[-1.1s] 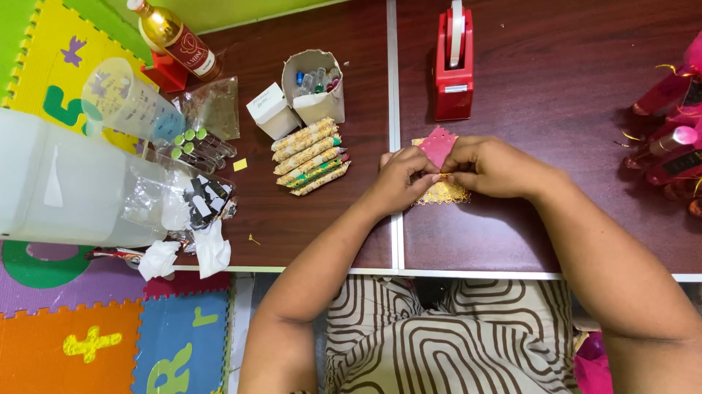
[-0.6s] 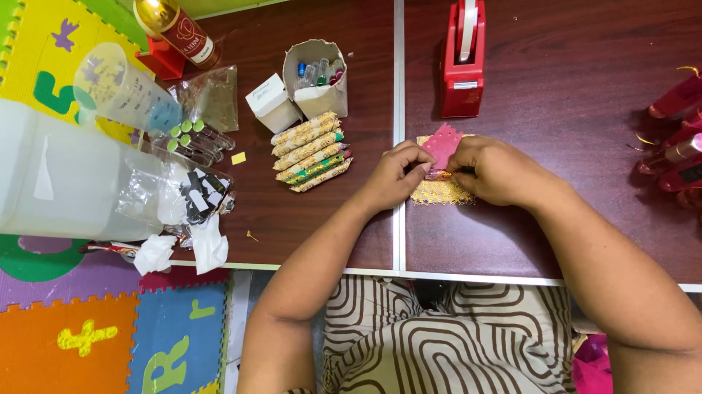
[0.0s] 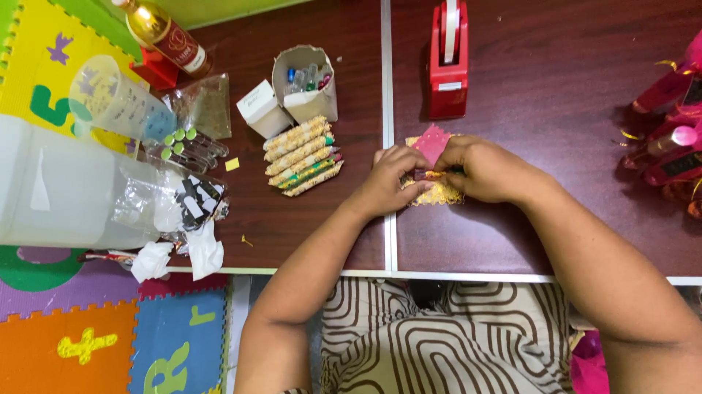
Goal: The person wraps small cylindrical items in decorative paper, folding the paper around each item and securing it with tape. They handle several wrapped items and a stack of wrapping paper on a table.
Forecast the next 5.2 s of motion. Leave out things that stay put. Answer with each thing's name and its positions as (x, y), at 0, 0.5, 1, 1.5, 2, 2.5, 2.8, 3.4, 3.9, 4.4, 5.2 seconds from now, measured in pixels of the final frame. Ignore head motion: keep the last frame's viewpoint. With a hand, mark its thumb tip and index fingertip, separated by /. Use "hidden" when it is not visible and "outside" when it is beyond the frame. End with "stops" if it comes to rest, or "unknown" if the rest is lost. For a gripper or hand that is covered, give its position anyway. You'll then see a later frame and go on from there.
right hand: (444, 180)/(438, 173) (460, 182)/(445, 168) (456, 181)/(449, 168) (458, 180)/(444, 162) (449, 174)/(438, 168) (453, 175)/(437, 169) (462, 176)/(444, 166) (454, 178)/(454, 169) (451, 180)/(442, 164) (441, 178)/(437, 169) (461, 148)/(454, 151)

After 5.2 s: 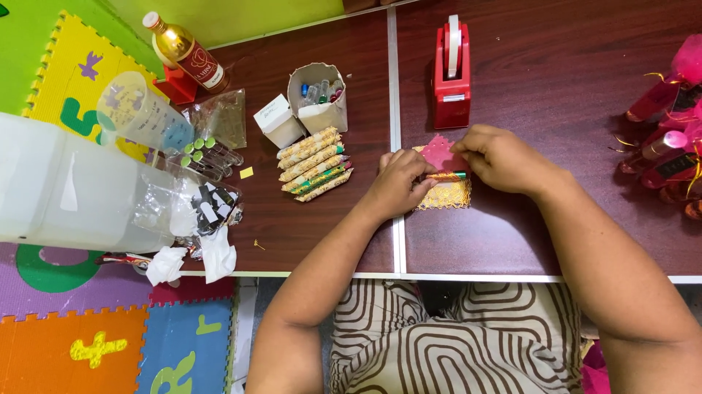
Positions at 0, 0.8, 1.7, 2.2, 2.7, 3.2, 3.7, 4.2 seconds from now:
left hand: (432, 185)/(433, 174) (419, 194)/(432, 174) (428, 181)/(436, 171) (428, 189)/(434, 174) (434, 189)/(433, 175) (435, 186)/(434, 175) (436, 183)/(433, 173) (436, 175)/(434, 168)
right hand: (466, 155)/(458, 158) (460, 179)/(455, 170) (469, 178)/(455, 169) (452, 182)/(448, 169) (446, 188)/(446, 173) (445, 188)/(444, 175) (445, 182)/(444, 173) (449, 177)/(447, 171)

